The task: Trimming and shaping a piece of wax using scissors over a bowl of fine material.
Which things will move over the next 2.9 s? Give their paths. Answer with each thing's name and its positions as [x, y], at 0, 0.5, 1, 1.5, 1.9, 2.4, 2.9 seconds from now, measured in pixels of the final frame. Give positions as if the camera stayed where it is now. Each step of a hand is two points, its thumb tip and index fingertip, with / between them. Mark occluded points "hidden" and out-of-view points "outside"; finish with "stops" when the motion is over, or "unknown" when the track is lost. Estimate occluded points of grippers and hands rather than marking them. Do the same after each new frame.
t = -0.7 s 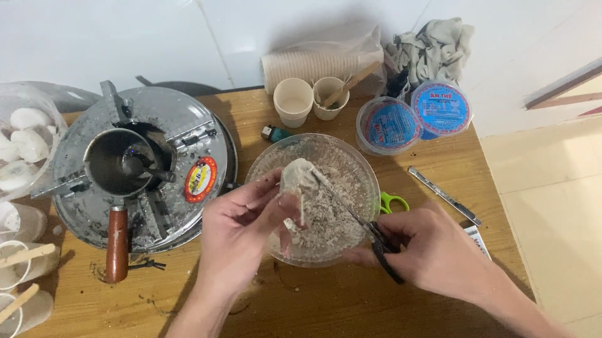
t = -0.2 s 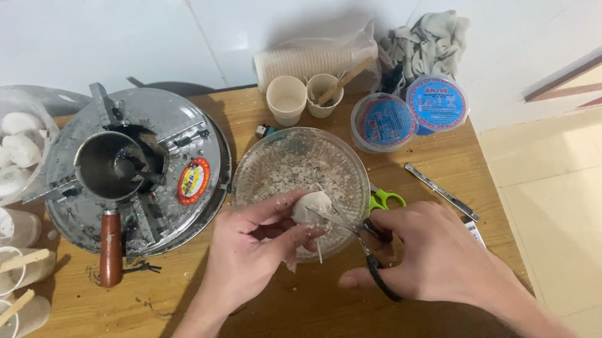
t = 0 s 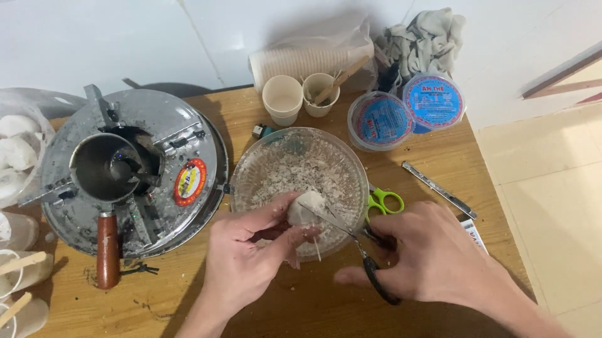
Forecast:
white wax piece with wick: [307, 210] [303, 206] [305, 213] [303, 205] [303, 204] [294, 198] [304, 203]
left hand: [309, 229]/[310, 211] [302, 225]/[299, 197] [304, 232]/[299, 205] [302, 220]/[289, 193] [307, 219]/[289, 190] [300, 214]/[280, 188] [306, 221]/[288, 192]
right hand: [338, 281]/[397, 257] [337, 274]/[402, 256] [336, 276]/[403, 254] [332, 278]/[401, 254] [327, 281]/[398, 261] [325, 265]/[396, 258] [321, 278]/[396, 259]

